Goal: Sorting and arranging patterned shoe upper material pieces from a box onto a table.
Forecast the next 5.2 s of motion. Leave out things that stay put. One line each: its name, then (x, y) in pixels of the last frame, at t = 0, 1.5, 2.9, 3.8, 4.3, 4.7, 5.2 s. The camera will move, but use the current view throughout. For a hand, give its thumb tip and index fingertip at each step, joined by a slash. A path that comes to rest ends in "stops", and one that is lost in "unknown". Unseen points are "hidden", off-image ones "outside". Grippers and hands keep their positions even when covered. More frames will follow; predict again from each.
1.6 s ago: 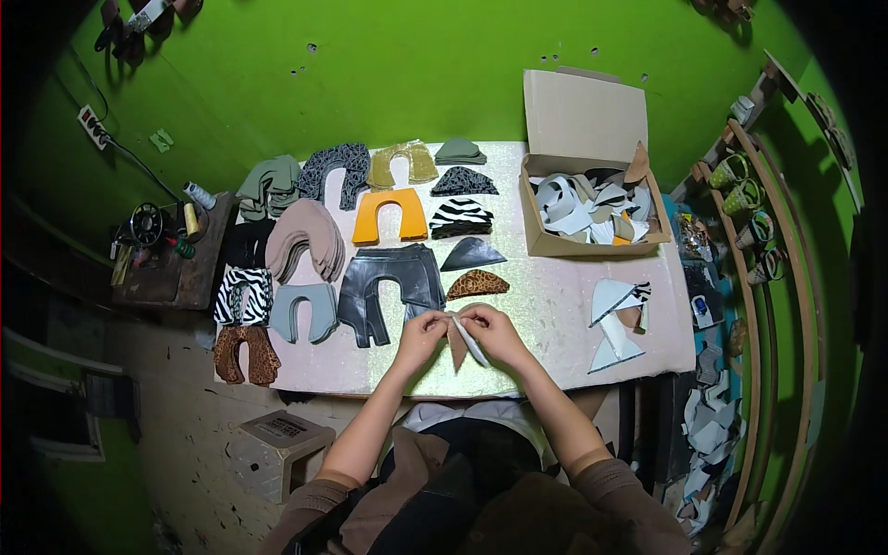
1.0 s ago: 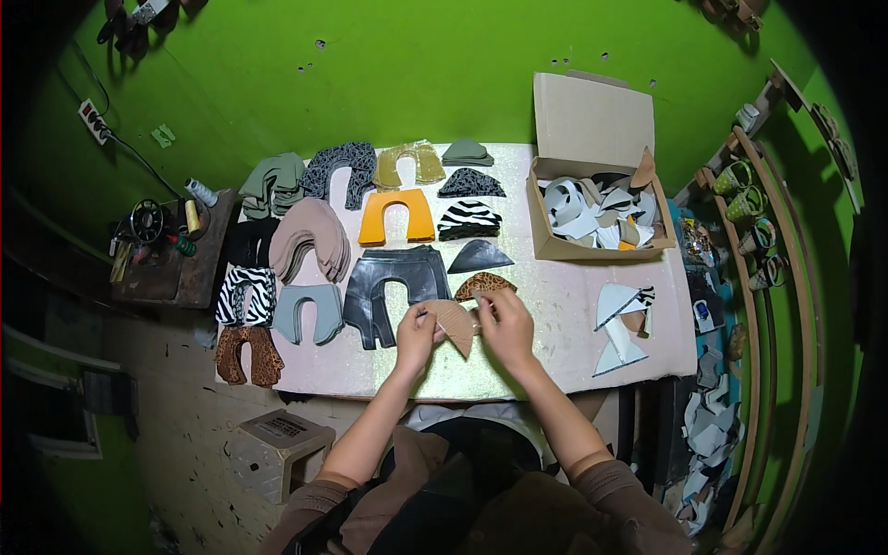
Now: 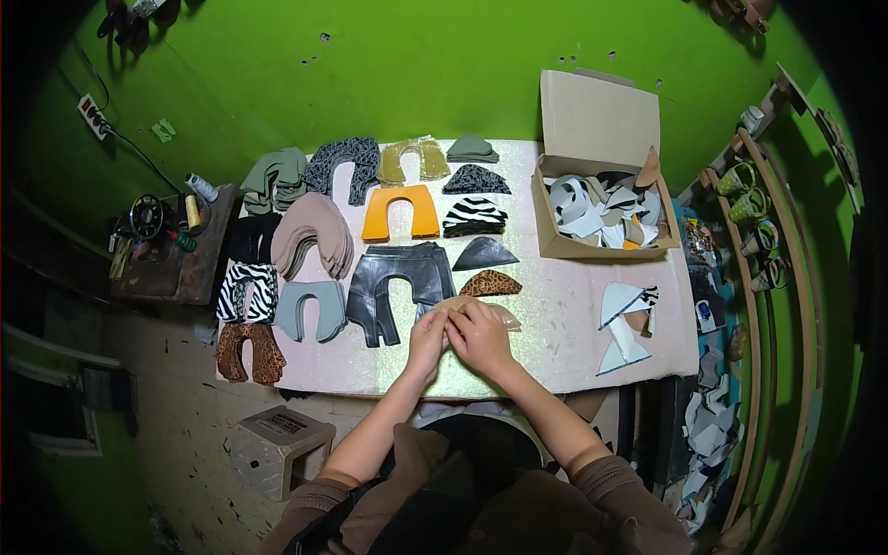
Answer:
tan half-moon leather piece: (459, 305) (492, 318) stops
black-and-gray patterned half-moon piece: (616, 298) (616, 298) (616, 298) (614, 296) (621, 284) (611, 289) (570, 235)
left hand: (443, 311)/(453, 312) (479, 337)/(478, 313) (538, 336)/(540, 316) (593, 321)/(589, 304) (602, 310)/(593, 302) (577, 313)/(571, 307) (522, 273)/(516, 261)
right hand: (452, 326)/(453, 312) (503, 326)/(505, 305) (550, 337)/(545, 323) (611, 308)/(601, 295) (625, 283)/(618, 283) (621, 289)/(615, 281) (593, 247)/(590, 230)

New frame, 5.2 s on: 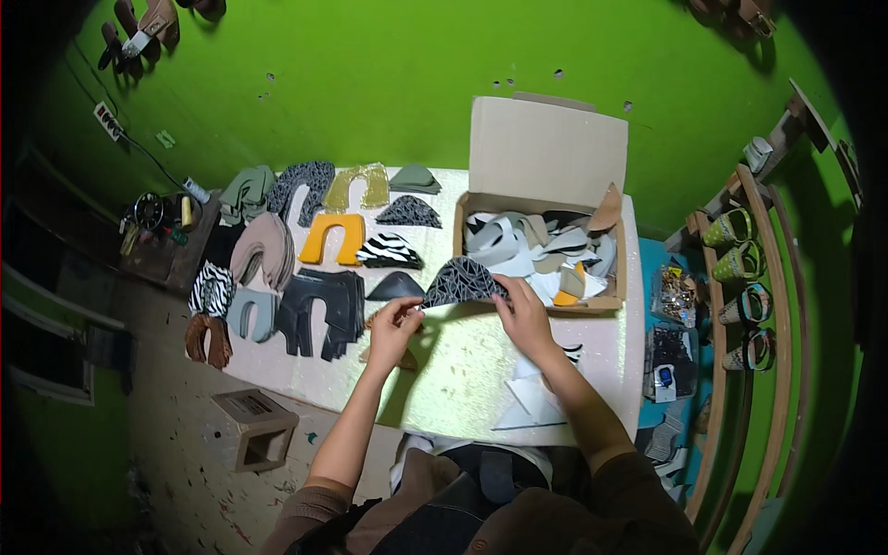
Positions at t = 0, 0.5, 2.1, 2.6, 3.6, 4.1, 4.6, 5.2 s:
black-and-gray patterned half-moon piece: (462, 283) (399, 201) (410, 224) (413, 221) (404, 213) stops
zebra-print half-moon piece: hidden hidden hidden hidden hidden hidden (495, 371) (481, 384)
white half-moon piece: hidden hidden hidden hidden hidden (524, 361) (502, 335) (482, 355)
left hand: (419, 314)/(417, 300) (371, 214)/(371, 208) (403, 240)/(411, 201) (400, 236)/(407, 200) (451, 313)/(469, 301) (499, 376)/(504, 368) (502, 378)/(494, 349) (467, 357)/(474, 358)
right hand: (497, 297)/(496, 279) (432, 209)/(429, 206) (426, 245)/(416, 209) (434, 239)/(426, 211) (491, 321)/(491, 316) (539, 366)/(531, 345) (504, 338)/(505, 348) (492, 362)/(494, 352)

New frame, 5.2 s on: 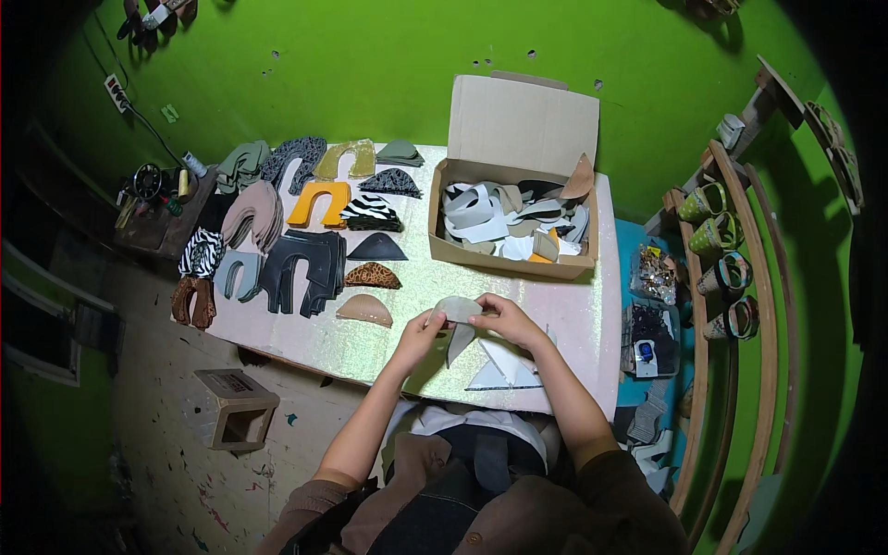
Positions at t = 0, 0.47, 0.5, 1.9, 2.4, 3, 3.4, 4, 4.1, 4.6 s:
white half-moon piece: (458, 308) (458, 303) (458, 304) (364, 344) (353, 338) stops
tan half-moon leather piece: (501, 358) (501, 358) (501, 358) (501, 358) (501, 358) (501, 358) (497, 348) (489, 363) (478, 371) (400, 347)
left hand: (444, 313)/(452, 317) (431, 312)/(435, 312) (431, 312)/(434, 312) (359, 346)/(355, 335) (354, 342)/(354, 336) (423, 360)/(423, 354) (477, 378)/(478, 372) (479, 383)/(477, 366) (475, 382)/(472, 362) (387, 350)/(385, 352)
right hand: (469, 320)/(472, 312) (479, 308)/(478, 303) (480, 307)/(479, 302) (392, 344)/(394, 341) (388, 343)/(387, 339) (473, 359)/(475, 345) (501, 361)/(520, 343) (486, 358)/(500, 352) (476, 359)/(491, 350) (420, 352)/(426, 344)

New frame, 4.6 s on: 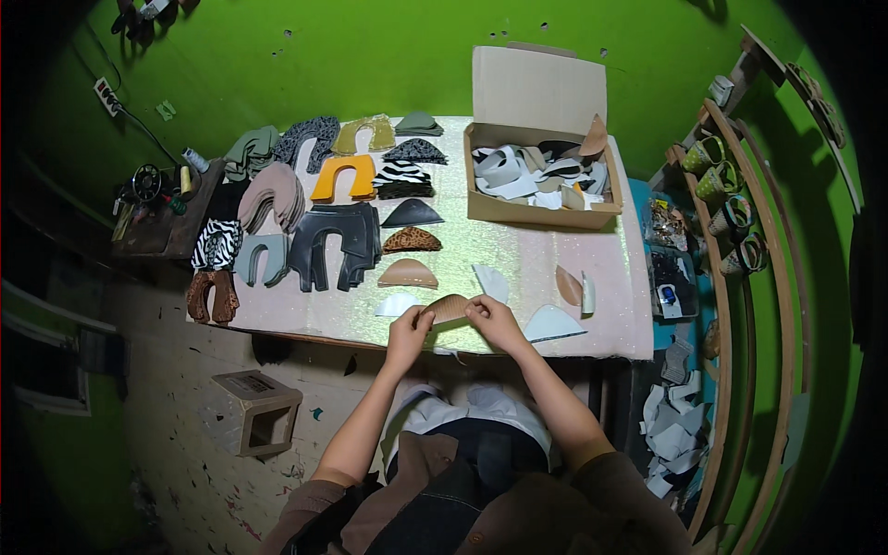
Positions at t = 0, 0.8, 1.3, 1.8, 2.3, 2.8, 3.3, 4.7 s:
tan half-moon leather piece: (448, 308) (405, 306) (409, 306) (409, 275) stops
tan half-moon leather piece: (568, 286) (568, 286) (568, 286) (568, 286) (568, 286) (563, 275) (551, 277) (529, 310)
tan half-moon leather piece: (588, 294) (588, 294) (588, 294) (588, 294) (588, 294) (587, 286) (567, 284) (539, 287)
left hand: (433, 314)/(430, 318) (392, 309)/(386, 305) (393, 308)/(392, 301) (395, 277)/(392, 275) (403, 279)/(402, 268) (508, 300)/(508, 289) (556, 303)/(548, 303) (521, 315)/(516, 306)
right hand: (466, 312)/(469, 304) (431, 316)/(431, 309) (433, 316)/(436, 305) (430, 275)/(433, 270) (439, 282)/(441, 272) (559, 296)/(559, 278) (573, 290)/(575, 279) (552, 284)/(552, 282)

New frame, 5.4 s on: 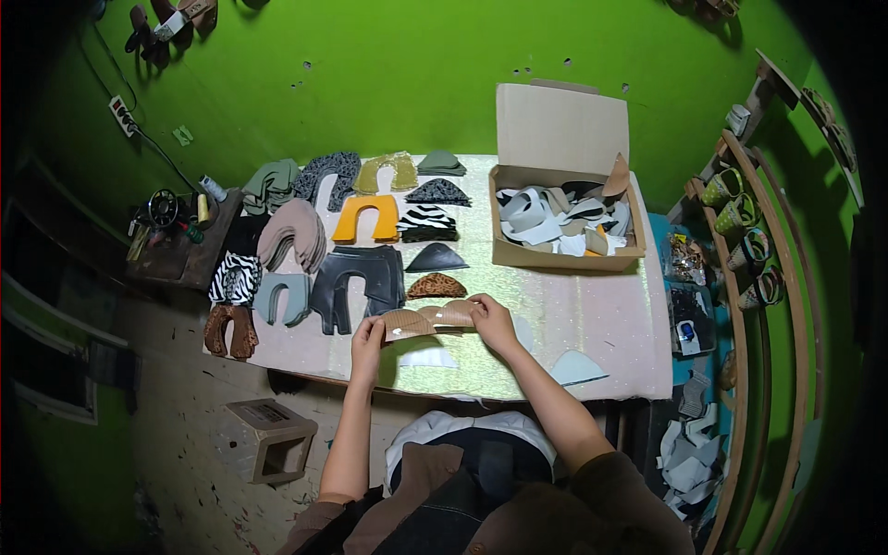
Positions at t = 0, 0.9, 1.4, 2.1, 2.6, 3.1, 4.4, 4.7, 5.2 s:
zebra-print half-moon piece: (523, 333) (523, 333) (523, 333) (523, 333) (523, 333) (510, 321) (512, 325) (466, 282) (428, 215)
tan half-moon leather piece: (407, 323) (432, 318) stops
tan half-moon leather piece: (457, 312) (437, 315) hidden hidden hidden hidden hidden hidden hidden
left hand: (381, 318)/(389, 321) (415, 316)/(416, 313) (428, 342)/(423, 313) (429, 335)/(427, 315) (469, 343)/(467, 333) (502, 357)/(498, 351) (490, 344)/(483, 327) (447, 304)/(444, 285) (405, 232)/(406, 221)
right hand: (473, 311)/(472, 300) (454, 308)/(458, 307) (449, 317)/(456, 302) (446, 335)/(444, 311) (498, 337)/(504, 316) (508, 345)/(515, 340) (527, 328)/(528, 317) (491, 292)/(490, 281) (451, 239)/(446, 219)

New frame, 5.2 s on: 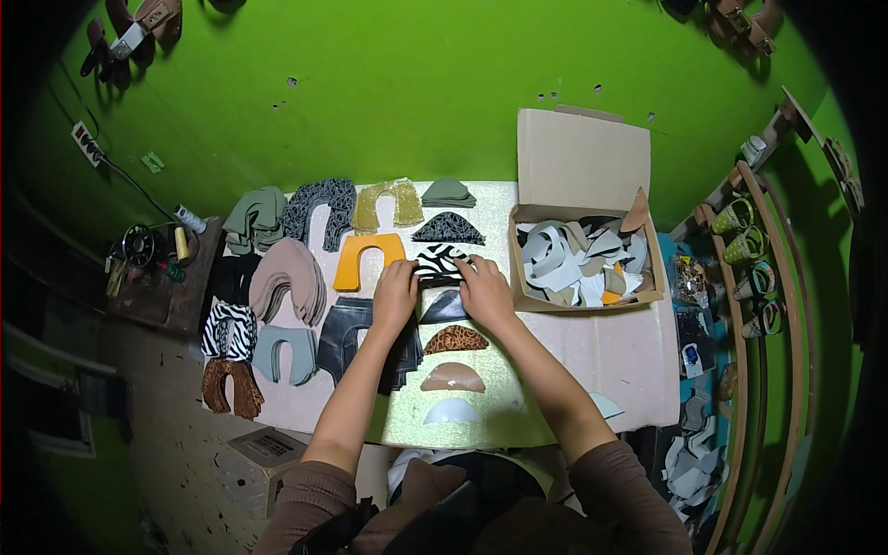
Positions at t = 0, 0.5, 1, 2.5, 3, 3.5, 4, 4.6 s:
black-and-gray patterned half-moon piece: (605, 405) (605, 405) (605, 405) (525, 372) (456, 271) (444, 220) (450, 215) (460, 221)
left hand: (415, 278)/(415, 266) (423, 293)/(421, 281) (509, 378)/(511, 365) (500, 369)/(486, 348) (425, 276)/(416, 269) (417, 232)/(411, 228) (436, 227)/(435, 222) (555, 269)/(550, 242)
right hand: (466, 284)/(460, 262) (467, 297)/(463, 274) (524, 370)/(522, 362) (542, 368)/(537, 365) (493, 277)/(481, 257) (476, 227)/(467, 215) (476, 228)/(470, 217) (594, 271)/(592, 254)

